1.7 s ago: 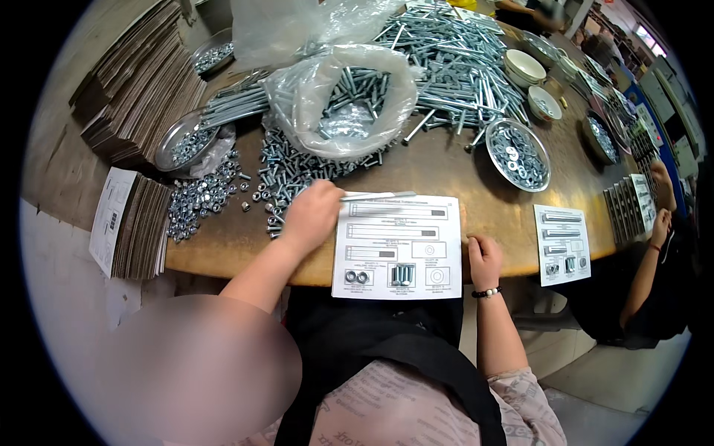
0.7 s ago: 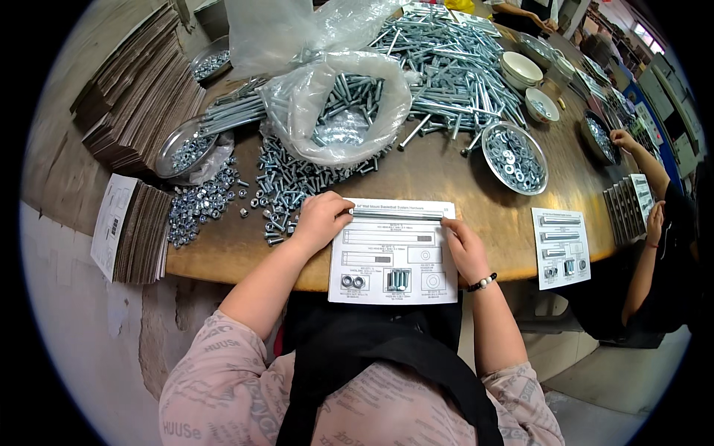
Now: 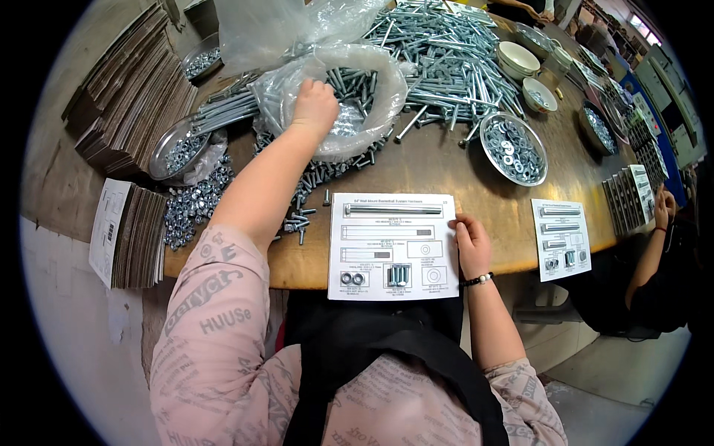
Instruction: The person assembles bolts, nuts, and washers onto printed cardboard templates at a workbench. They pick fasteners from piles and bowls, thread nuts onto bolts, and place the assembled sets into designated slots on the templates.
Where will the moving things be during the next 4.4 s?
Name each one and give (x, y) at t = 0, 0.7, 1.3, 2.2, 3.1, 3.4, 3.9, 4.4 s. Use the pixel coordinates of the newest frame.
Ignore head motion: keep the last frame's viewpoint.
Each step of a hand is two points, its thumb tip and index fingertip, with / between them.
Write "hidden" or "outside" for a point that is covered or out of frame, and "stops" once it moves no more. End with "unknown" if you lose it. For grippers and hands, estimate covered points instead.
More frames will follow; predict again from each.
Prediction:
short steel bolt: hidden (376, 243) (374, 256) (367, 256) stops
left hand: (326, 106)/(325, 107) (376, 247)/(379, 237) (372, 256)/(376, 248) (321, 240)/(323, 235) (340, 237)/(341, 223) (340, 233)/(341, 224) (339, 242)/(341, 227) (337, 243)/(339, 229)
right hand: (458, 226)/(455, 219) (454, 225)/(452, 217) (455, 226)/(454, 218) (458, 121)/(457, 121) (437, 227)/(433, 221) (437, 232)/(433, 228) (502, 169)/(502, 166) (499, 145)/(510, 151)

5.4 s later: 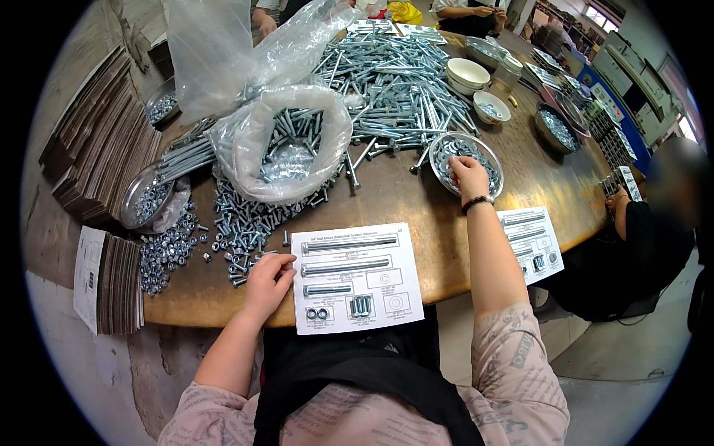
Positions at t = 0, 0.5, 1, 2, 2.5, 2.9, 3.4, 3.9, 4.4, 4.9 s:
printed cardboard template: (357, 279) (357, 279) (357, 279) (357, 279) (355, 279) (368, 278) (442, 272) (494, 254) (518, 240) (518, 241)
stack of steel washers: (452, 165) (365, 279) (373, 290) (538, 265) stops
printed cardboard template: hidden hidden hidden hidden hidden hidden (365, 274) (407, 275) (387, 276) (358, 273)
left hand: (293, 274)/(292, 260) (371, 305)/(374, 258) (377, 311)/(381, 283) (381, 296)/(388, 282) (290, 289)/(293, 276) (300, 287)/(303, 273) (383, 286)/(391, 267) (396, 331)/(417, 306) (375, 328)/(395, 315) (355, 329)/(370, 312)
right hand: (449, 159)/(448, 162) (370, 271)/(356, 262) (383, 287)/(368, 277) (437, 256)/(435, 253) (427, 314)/(426, 298) (439, 309)/(434, 298) (483, 299)/(477, 293) (530, 276)/(525, 268) (548, 268)/(543, 264) (494, 209)/(493, 202)

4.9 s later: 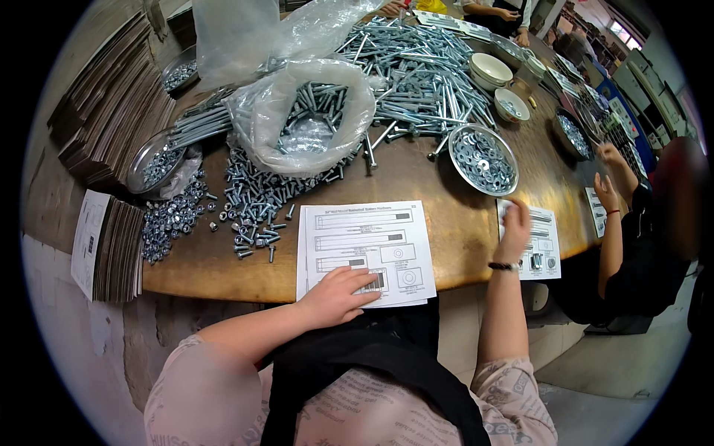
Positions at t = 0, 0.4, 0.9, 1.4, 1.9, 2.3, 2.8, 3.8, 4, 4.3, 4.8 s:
medium steel bolt: (369, 151) (371, 145) (369, 170) (381, 213) (361, 241) stops
long steel bolt: hidden hidden hidden hidden hidden hidden hidden (273, 204) (351, 216) (370, 218) (362, 219)
left hand: (359, 312)/(377, 295) (362, 313)/(382, 294) (364, 313)/(382, 294) (360, 302)/(368, 284) (318, 250)/(318, 237) (322, 244)/(320, 235) (218, 175)/(213, 163) (257, 223)/(252, 216) (326, 226)/(324, 217) (343, 221)/(345, 212) (308, 207)/(310, 197)
right hand: (510, 206)/(509, 198) (384, 161)/(369, 150) (379, 186)/(372, 180) (359, 218)/(347, 204) (410, 217)/(406, 213) (414, 234)/(413, 230) (446, 244)/(444, 239) (440, 244)/(438, 240) stops

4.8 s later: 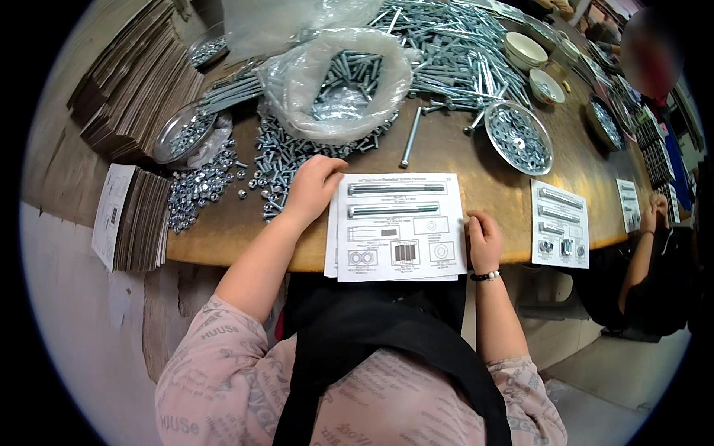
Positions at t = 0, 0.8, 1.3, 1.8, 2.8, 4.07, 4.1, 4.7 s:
bunch of small bolts: hidden hidden hidden (306, 212) (344, 204) (400, 251) (400, 251) (406, 251)
left hand: (339, 176)/(341, 166) (252, 169)/(246, 151) (265, 180)/(265, 168) (276, 227)/(269, 216) (294, 223)/(294, 217) (392, 266)/(395, 237) (396, 266)/(399, 238) (406, 262)/(410, 236)
right hand: (470, 220)/(468, 216) (476, 221)/(473, 218) (478, 220)/(474, 217) (320, 221)/(315, 212) (350, 209)/(347, 196) (414, 248)/(414, 240) (414, 248)/(413, 240) (421, 243)/(418, 239)

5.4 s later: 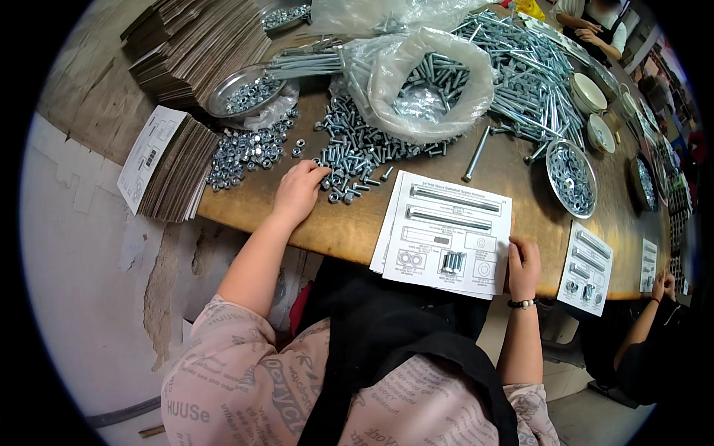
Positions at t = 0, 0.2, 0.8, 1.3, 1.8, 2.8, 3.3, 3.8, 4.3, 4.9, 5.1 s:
pair of hex nuts: (325, 178) (327, 187) (319, 205) (413, 260) stops
short steel bolt: hidden hidden hidden hidden hidden (422, 68) (411, 73) (414, 209) (432, 239) (430, 237) (436, 240)
stack of steel washers: hidden hidden hidden hidden hidden hidden hidden (563, 189) (563, 181) (514, 215) (486, 241)
left hand: (318, 184)/(323, 175) (324, 195)/(326, 180) (320, 215)/(321, 198) (412, 270)/(419, 255) (408, 220)/(411, 206) (409, 77)/(410, 77) (402, 57)/(398, 56) (406, 212)/(419, 200) (427, 244)/(434, 236) (429, 245)/(437, 228) (466, 266)/(480, 227)
right hand: (512, 247)/(512, 240) (514, 248)/(514, 242) (514, 248)/(514, 246) (512, 248)/(511, 245) (511, 250)/(511, 248) (509, 248)/(509, 248) (511, 245)/(511, 243) (558, 189)/(569, 184) (563, 184)/(564, 184) (521, 218)/(511, 211) (494, 242)/(481, 236)

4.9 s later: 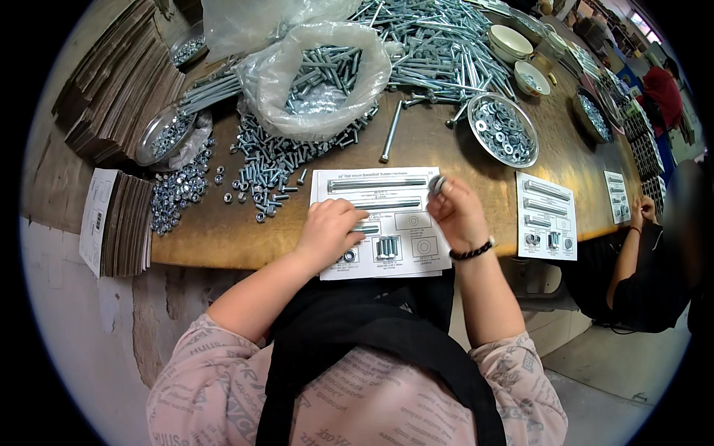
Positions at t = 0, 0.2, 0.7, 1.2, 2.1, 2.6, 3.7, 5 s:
printed cardboard template: (384, 223) (384, 223) (384, 223) (384, 223) (384, 222) (389, 224) (516, 222) (552, 213)
stack of steel washers: (436, 185) (406, 220) (393, 248) (407, 238) (426, 249) stops
medium steel bolt: (392, 130) (392, 130) (392, 130) (392, 130) (392, 130) (392, 130) (387, 126) (367, 213)
left hand: (361, 236)/(364, 218) (390, 251)/(394, 208) (392, 265)/(402, 233) (405, 250)/(419, 229) (333, 229)/(337, 210) (313, 223)/(319, 208) (376, 154)/(365, 148) (327, 216)/(328, 206)
right hand: (445, 185)/(434, 181) (416, 218)/(402, 215) (399, 242)/(377, 236) (471, 211)/(470, 202) (453, 247)/(454, 235) (450, 269)/(449, 255) (543, 254)/(538, 253) (559, 238)/(564, 233)

